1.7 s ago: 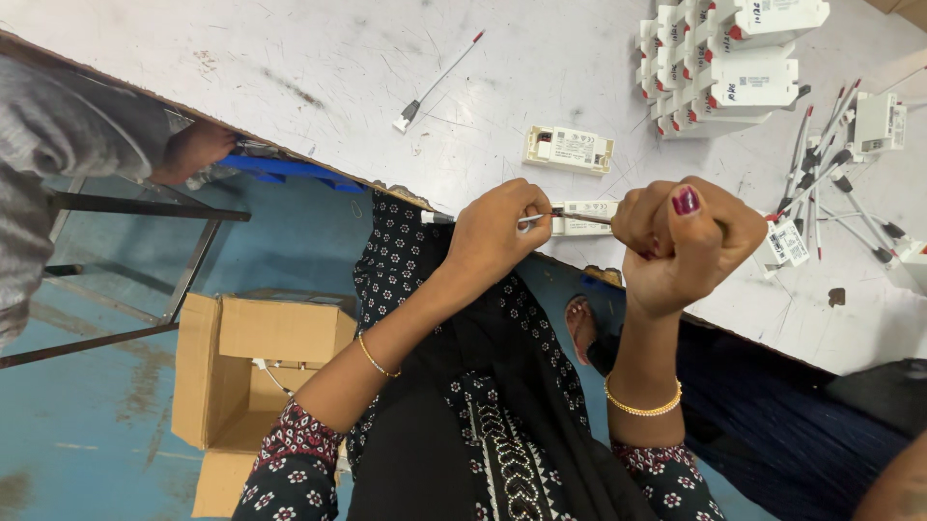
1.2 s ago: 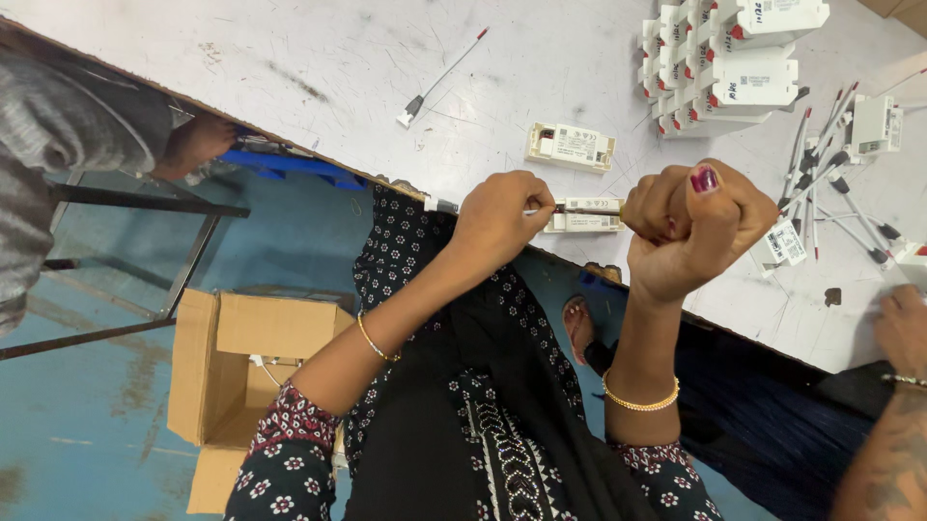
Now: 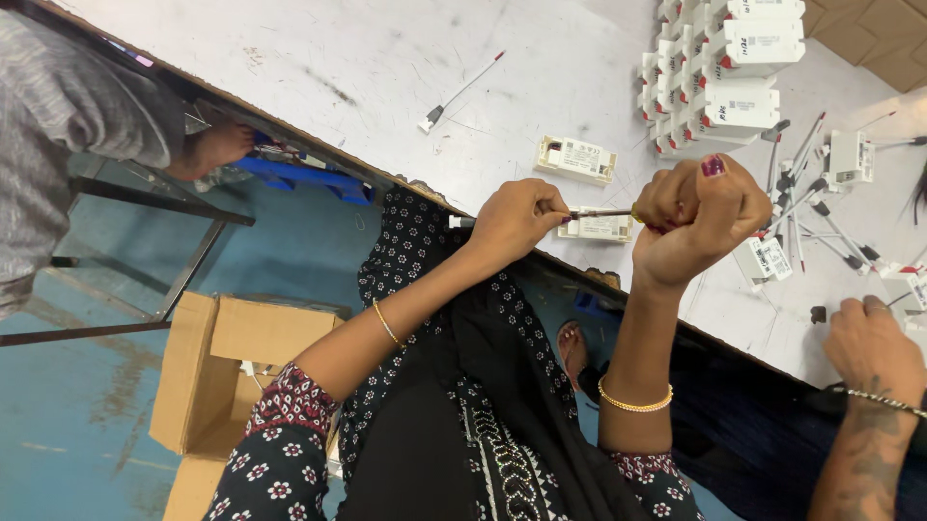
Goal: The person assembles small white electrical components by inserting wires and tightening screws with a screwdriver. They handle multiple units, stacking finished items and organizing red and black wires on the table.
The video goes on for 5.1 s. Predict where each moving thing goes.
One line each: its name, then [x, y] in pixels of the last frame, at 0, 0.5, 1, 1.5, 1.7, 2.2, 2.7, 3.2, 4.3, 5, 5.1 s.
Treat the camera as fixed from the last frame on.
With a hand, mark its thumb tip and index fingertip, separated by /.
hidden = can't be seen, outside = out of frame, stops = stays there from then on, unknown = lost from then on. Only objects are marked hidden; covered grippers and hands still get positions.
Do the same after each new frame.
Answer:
yellow-handled screwdriver: [640, 213] [658, 216] outside [372, 84] [750, 52] [792, 168] [653, 202] [694, 229] [667, 232] [677, 232] [678, 232]
white rectangular driver module: [595, 224] [595, 224] [595, 224] [595, 224] [595, 224] [595, 224] [595, 224] [595, 224] [605, 212] [613, 212] [614, 212]
white connector cable with red tip: [507, 220] [510, 220] [525, 218] [508, 223] [506, 223] [487, 210] [476, 209] [489, 213] [519, 221] stops
left hand: [564, 219]/[559, 218] [564, 216]/[557, 210] [593, 212]/[586, 206] [568, 228]/[563, 214] [554, 220]/[551, 213] [515, 201]/[511, 195] [501, 200]/[496, 194] [519, 208]/[515, 202] outside outside outside
right hand: [715, 165]/[703, 219] [766, 188]/[734, 232] outside [335, 72]/[367, 101] outside/[682, 50] outside/[901, 136] [679, 125]/[671, 125] [762, 162]/[748, 159] [631, 224]/[635, 207] unknown

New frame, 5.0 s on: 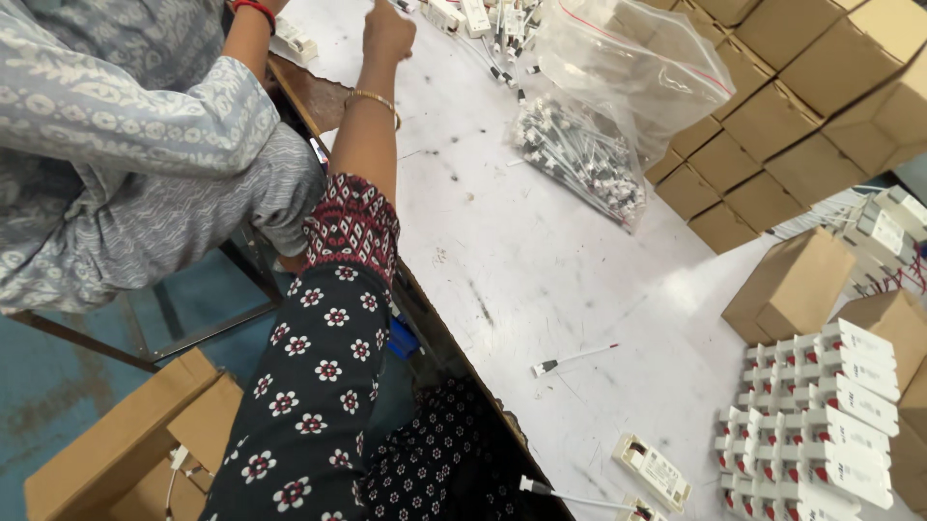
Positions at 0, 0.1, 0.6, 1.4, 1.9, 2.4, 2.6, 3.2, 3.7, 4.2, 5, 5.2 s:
white rectangular driver module: outside outside outside [650, 513] [651, 515] [650, 514] [649, 515] [627, 511] [605, 477] [612, 496] [630, 519] outside
white connector cable with red tip: [577, 498] [577, 498] [577, 498] [571, 485] [569, 487] [572, 495] [572, 495] [572, 495] [572, 495] [564, 488] [553, 478] [554, 480]
black marker pen: hidden hidden hidden hidden hidden hidden [417, 127] [485, 229] outside outside hidden hidden
left hand: [423, 10]/outside [428, 4]/[414, 10] [578, 365]/[582, 356] [611, 485]/[611, 472] [613, 485]/[613, 473] [606, 416]/[608, 416] [529, 286]/[517, 274] [503, 216]/[482, 221] outside [656, 450]/[665, 447] [586, 477]/[580, 465] [588, 479]/[584, 467]

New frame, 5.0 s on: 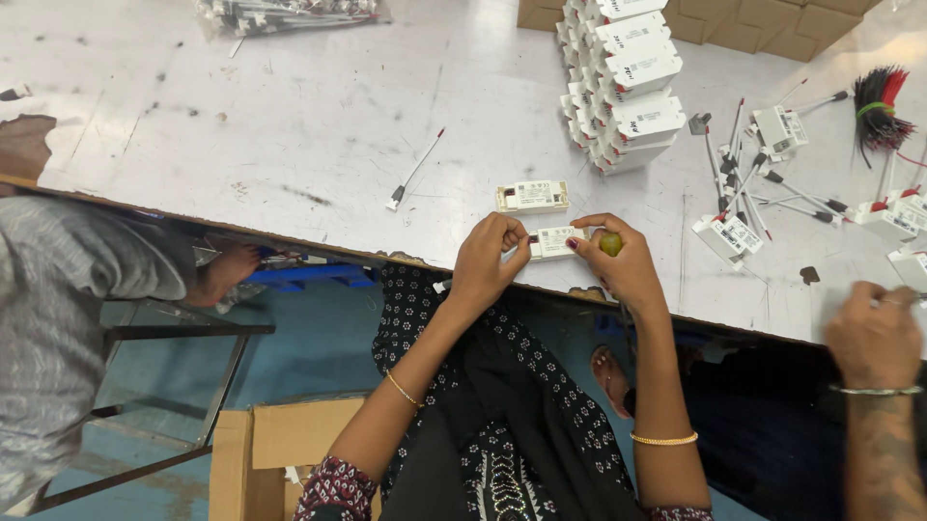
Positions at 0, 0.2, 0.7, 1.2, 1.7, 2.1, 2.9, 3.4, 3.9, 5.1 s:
yellow-handled screwdriver: [611, 249] [630, 268] [617, 216] [591, 214] [584, 213] [574, 213] [575, 217] [586, 220] [593, 219] [580, 216]
right hand: [574, 243]/[573, 227] [623, 205]/[616, 193] [698, 152]/[684, 181] [641, 141]/[630, 180] [619, 134]/[613, 171] [585, 160]/[580, 172] [620, 160]/[593, 182] [645, 169]/[613, 188] [665, 167]/[632, 188] [631, 156]/[612, 184]

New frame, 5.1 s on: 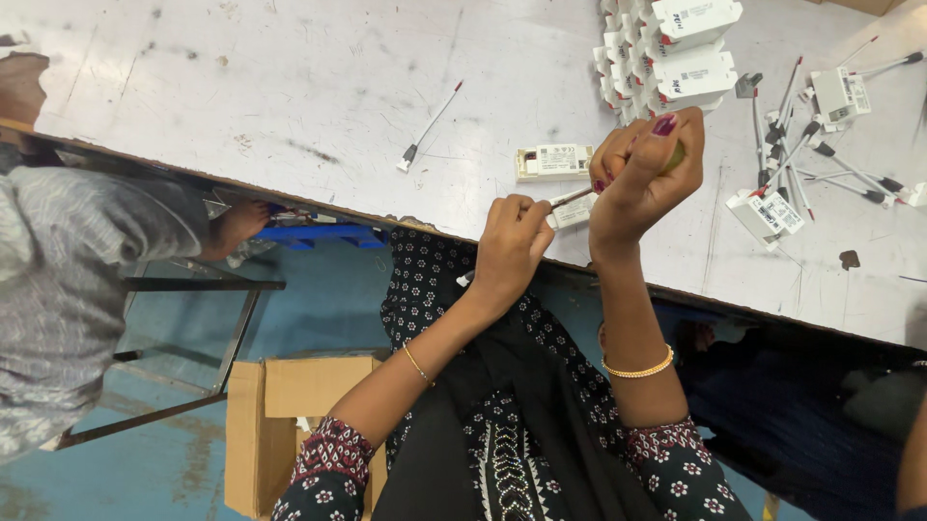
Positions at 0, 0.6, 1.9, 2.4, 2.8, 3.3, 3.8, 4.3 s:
white connector cable with red tip: [504, 249] [511, 248] [503, 248] [500, 243] [498, 243] [492, 237] stops
right hand: [669, 120]/[643, 152] [658, 122]/[638, 153] [651, 133]/[629, 160] [662, 136]/[637, 165] [672, 141]/[645, 165] [691, 142]/[657, 166] [685, 130]/[649, 155] [690, 131]/[654, 161]

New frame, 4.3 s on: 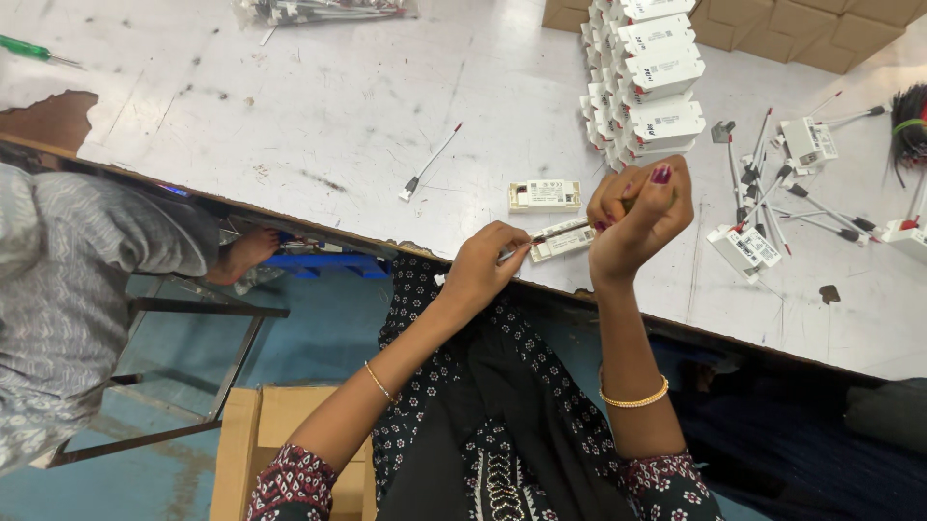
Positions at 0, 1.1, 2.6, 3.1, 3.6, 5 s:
yellow-handled screwdriver: [600, 221] [588, 216] [591, 211] [619, 241] [602, 244] [626, 244]
white rectangular driver module: [562, 240] [562, 240] [562, 240] [570, 226] [561, 223] [414, 125]
white connector cable with red tip: [485, 262] [489, 253] [493, 250] [489, 250] [494, 239] [398, 215]
left hand: [527, 249]/[528, 240] [529, 256]/[535, 241] [527, 253]/[541, 240] [532, 241]/[535, 232] [520, 222]/[524, 219] [390, 158]/[404, 167]
right hand: [666, 169]/[637, 196] [635, 159]/[619, 192] [641, 152]/[623, 185] [588, 241]/[592, 202] [566, 244]/[580, 207] [598, 223]/[589, 218]

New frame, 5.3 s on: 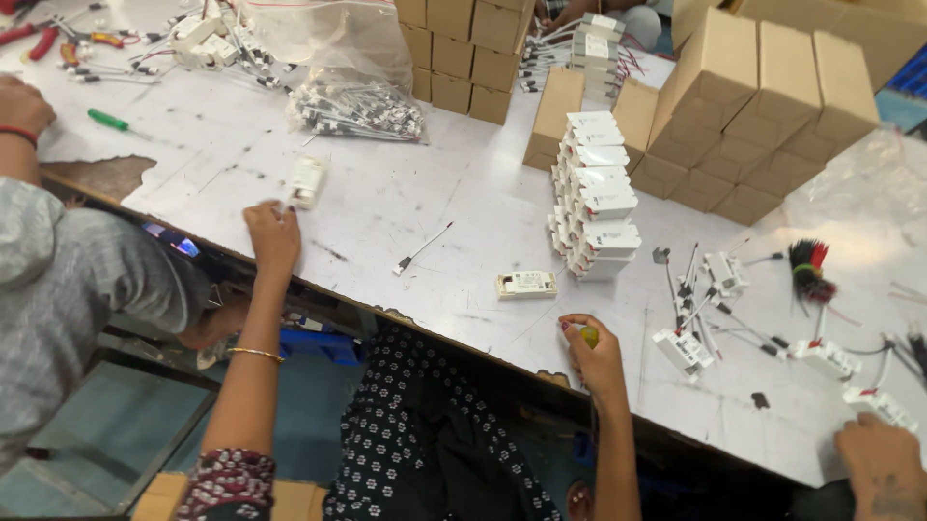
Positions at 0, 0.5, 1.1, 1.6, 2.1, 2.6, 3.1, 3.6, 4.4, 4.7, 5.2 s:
yellow-handled screwdriver: [591, 349] [607, 360] [617, 364] [566, 328] [564, 350] [551, 386] [526, 402] [590, 310] [573, 301] [574, 304] [581, 309]
white rectangular driver module: [306, 182] [280, 174] [228, 141] [223, 152] [223, 152] hidden hidden hidden hidden hidden hidden
white rectangular driver module: [526, 285] [526, 285] [526, 285] [525, 288] [526, 314] stops
white connector cable with red tip: [285, 239] [265, 219] [224, 201] [212, 196] [212, 196] hidden hidden hidden hidden hidden hidden
white connector cable with red tip: [423, 247] [423, 247] [423, 247] [426, 251] [452, 283] [488, 341] [495, 337] [468, 326] stops
left hand: [302, 191]/[285, 186] [300, 183]/[266, 173] [273, 138]/[213, 122] [475, 273]/[459, 243] [468, 280]/[474, 285] [495, 362]/[502, 360] [499, 351]/[505, 349] [511, 339]/[510, 335] [524, 346]/[517, 341] stops
right hand: [565, 327]/[558, 323] [583, 330]/[578, 327] [591, 331]/[586, 330] [542, 324]/[551, 283] [533, 345]/[535, 306] [521, 356]/[519, 354] [517, 355]/[515, 356] [642, 269]/[638, 279] [614, 262]/[612, 267] [618, 264]/[617, 268] [625, 265]/[623, 271]

